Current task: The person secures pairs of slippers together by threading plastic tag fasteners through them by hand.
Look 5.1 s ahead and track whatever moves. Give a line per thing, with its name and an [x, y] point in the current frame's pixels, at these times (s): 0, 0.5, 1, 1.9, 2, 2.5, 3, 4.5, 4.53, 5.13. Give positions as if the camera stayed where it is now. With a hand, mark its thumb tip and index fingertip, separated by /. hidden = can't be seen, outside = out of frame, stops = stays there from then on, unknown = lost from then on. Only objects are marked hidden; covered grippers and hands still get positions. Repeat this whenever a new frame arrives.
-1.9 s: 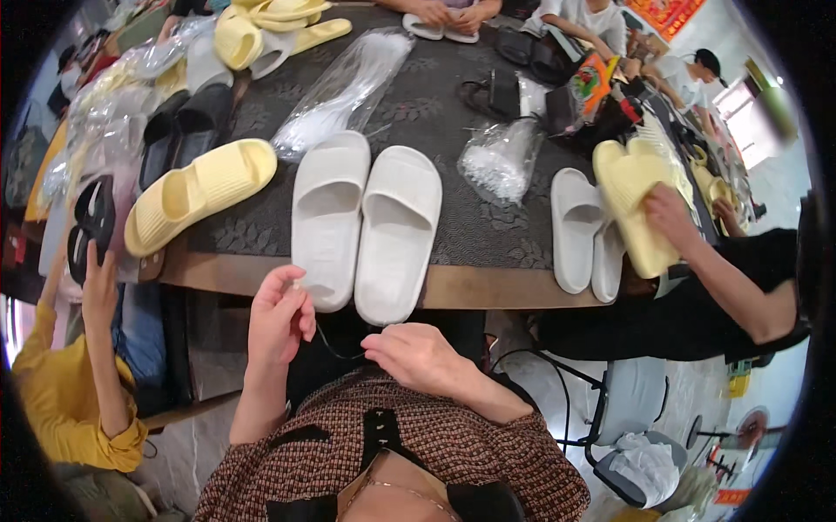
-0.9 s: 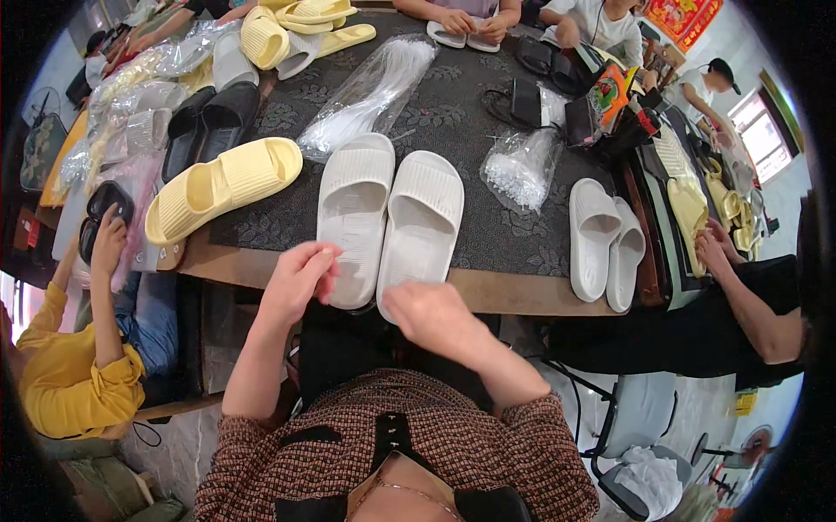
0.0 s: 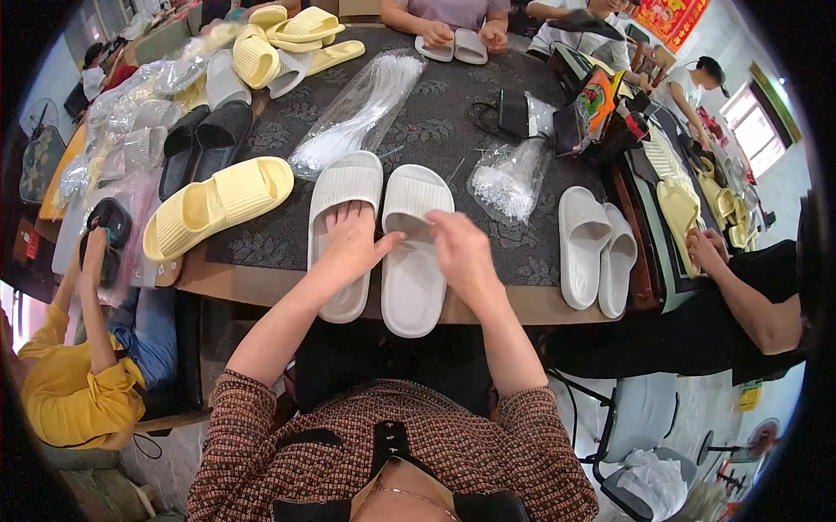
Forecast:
light grey slipper (left foot): [344, 232] [345, 235] [359, 252] [359, 252] [359, 253] [358, 253] [361, 252] [365, 263] stops
clear plastic tag fastener: [409, 240] [404, 214] [403, 176] [427, 155] [440, 151] [383, 164] [421, 159] [417, 174] stops
left hand: [399, 240]/[366, 196] [389, 227]/[371, 207] [403, 252]/[387, 225] [406, 251]/[386, 225] [406, 253]/[386, 226] [405, 251]/[385, 220] [392, 252]/[383, 234] [409, 170]/[413, 176] stops
right hand: [441, 232]/[433, 217] [432, 169]/[434, 162] [418, 173]/[416, 162] [428, 152]/[426, 143] [440, 149]/[436, 141] [393, 164]/[390, 162] [420, 161]/[419, 156] [428, 182]/[425, 178] stops

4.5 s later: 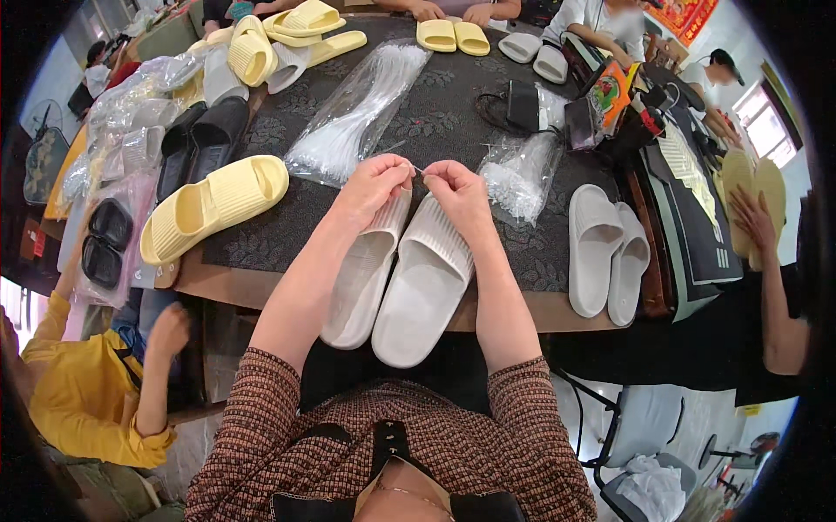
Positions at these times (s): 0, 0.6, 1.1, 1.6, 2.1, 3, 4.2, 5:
left hand: [409, 168]/[414, 175] [408, 168]/[411, 178] [408, 170]/[411, 171] [408, 172]/[407, 171] [403, 173]/[400, 171] [402, 172]/[399, 171] [421, 180]/[425, 183] [416, 186]/[420, 186]

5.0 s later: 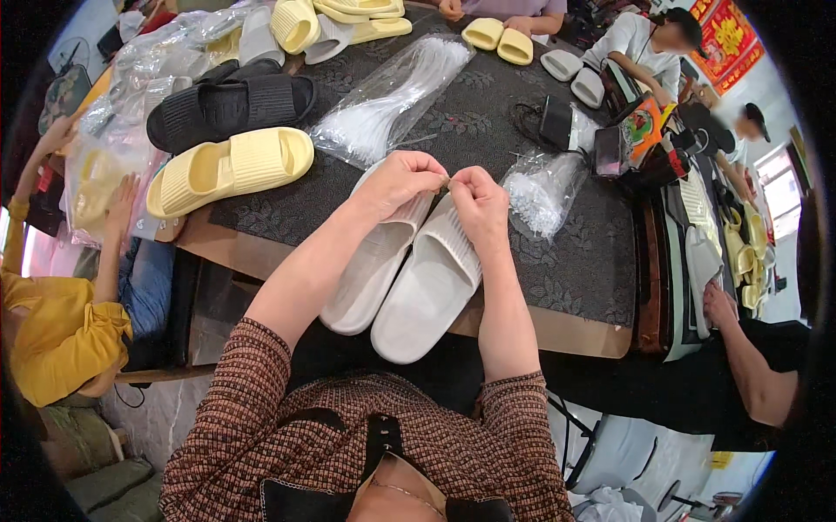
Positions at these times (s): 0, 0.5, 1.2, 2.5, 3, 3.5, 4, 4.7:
light grey slipper (left foot): [375, 253] [375, 253] [372, 238] [595, 265] stops
light grey slipper (right foot): [428, 282] [428, 282] [439, 263] [632, 304] stops
yellow slipper (left foot): [202, 179] [202, 179] [204, 175] [414, 299] [431, 256] [365, 256] [345, 246] [369, 230]
yellow slipper (right foot): [260, 161] [260, 161] [267, 157] [407, 210] [491, 196] [472, 221] [491, 252] [457, 245]
left hand: [443, 181]/[446, 182] [441, 171]/[444, 166] [179, 194]/[164, 180] [374, 224]/[382, 184] [384, 330]/[378, 274] [292, 275]/[301, 248] [252, 246]/[255, 229] [379, 133]/[373, 101]
right hand: [455, 185]/[456, 185] [456, 176]/[456, 173] [403, 262]/[405, 234] [409, 257]/[431, 171] [494, 209]/[519, 187] [528, 241]/[526, 212] [554, 268]/[547, 251] [542, 167]/[537, 158]

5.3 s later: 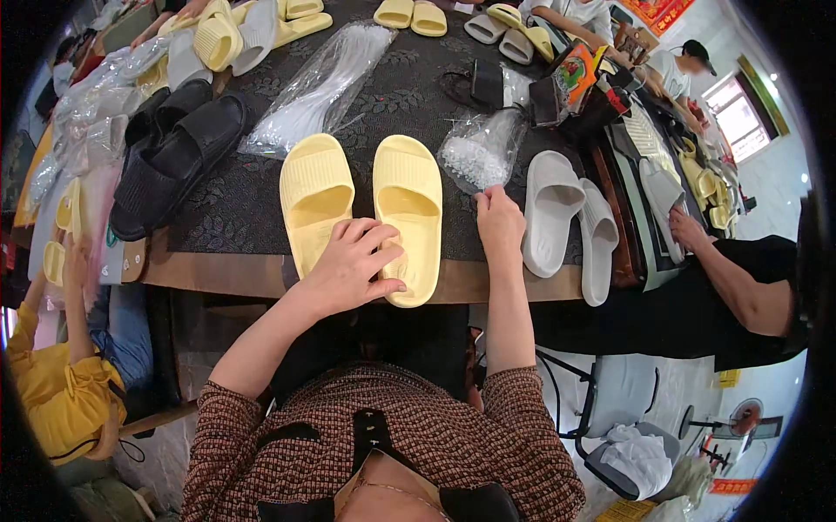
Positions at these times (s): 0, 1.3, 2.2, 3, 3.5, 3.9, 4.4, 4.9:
yellow slipper (left foot): [317, 209] [317, 209] [317, 209] [325, 219] [331, 229] stops
clear plastic tag fastener: [478, 191] [368, 286] [366, 258] [396, 213] [414, 208] [411, 153] [348, 129] [410, 139]
left hand: [395, 287]/[400, 254] [289, 258]/[282, 232] [341, 222]/[325, 210] [387, 210]/[347, 204] [388, 223]/[358, 217] [392, 225]/[362, 220] [390, 223]/[363, 215] [375, 230]/[366, 214]
right hand: [479, 195]/[490, 196] [428, 281]/[427, 271] [392, 256]/[396, 251] [439, 204]/[431, 189] [443, 186]/[438, 179] [417, 144]/[420, 144] [358, 134]/[357, 129] [418, 126]/[418, 122]

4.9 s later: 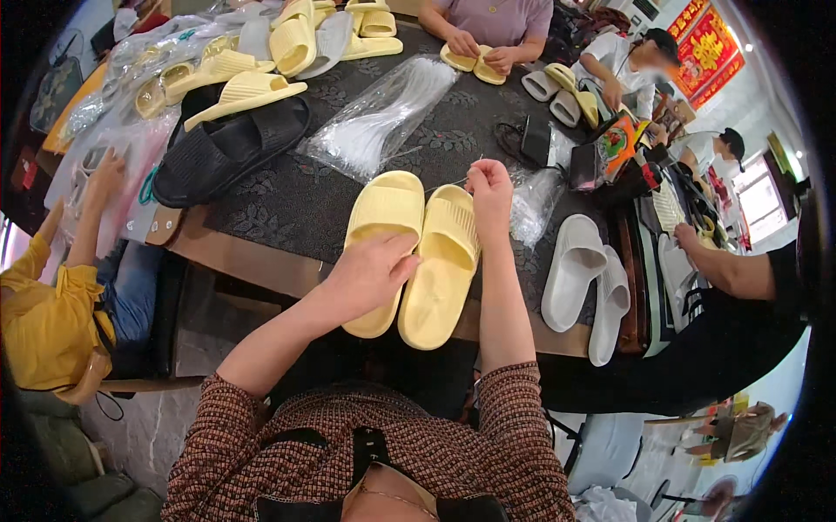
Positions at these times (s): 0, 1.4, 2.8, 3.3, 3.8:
yellow slipper (left foot): [381, 252] [379, 257] [379, 257] [385, 254] [577, 253]
yellow slipper (right foot): [440, 268] [440, 268] [440, 268] [446, 264] [624, 266]
clear plastic tag fastener: [461, 180] [447, 180] [418, 178] hidden hidden
left hand: [420, 258]/[414, 242] [445, 173]/[447, 176] [364, 138]/[354, 109] [171, 183]/[174, 186] [165, 195]/[171, 193]
right hand: [472, 170]/[473, 167] [453, 188]/[451, 185] [463, 225]/[458, 213] [422, 255]/[425, 247] [608, 251]/[605, 248]

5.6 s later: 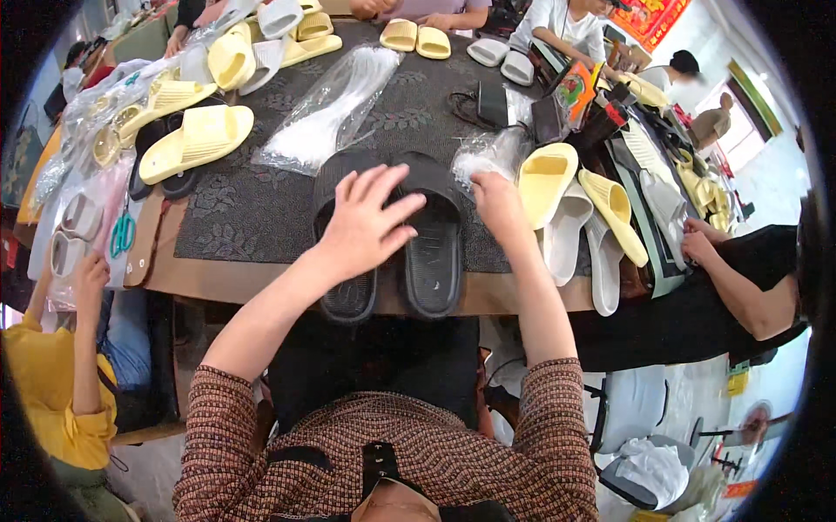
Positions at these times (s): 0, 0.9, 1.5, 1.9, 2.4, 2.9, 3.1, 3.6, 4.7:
clear plastic tag fastener: [473, 179] [392, 274] [375, 294] [362, 339] [395, 249] [430, 227] [427, 224] [425, 172] [371, 153]
left hand: [403, 230]/[411, 198] [413, 271]/[415, 257] [311, 273]/[309, 253] [318, 290]/[327, 283] [371, 228]/[357, 204] [407, 236]/[370, 189] unknown
right hand: [477, 185]/[475, 177] [407, 281]/[403, 265] [426, 286]/[424, 276] [407, 329]/[403, 321] [426, 243]/[424, 237] [464, 184]/[463, 179] [449, 177]/[450, 175] [436, 168]/[445, 171] [374, 158]/[373, 153]

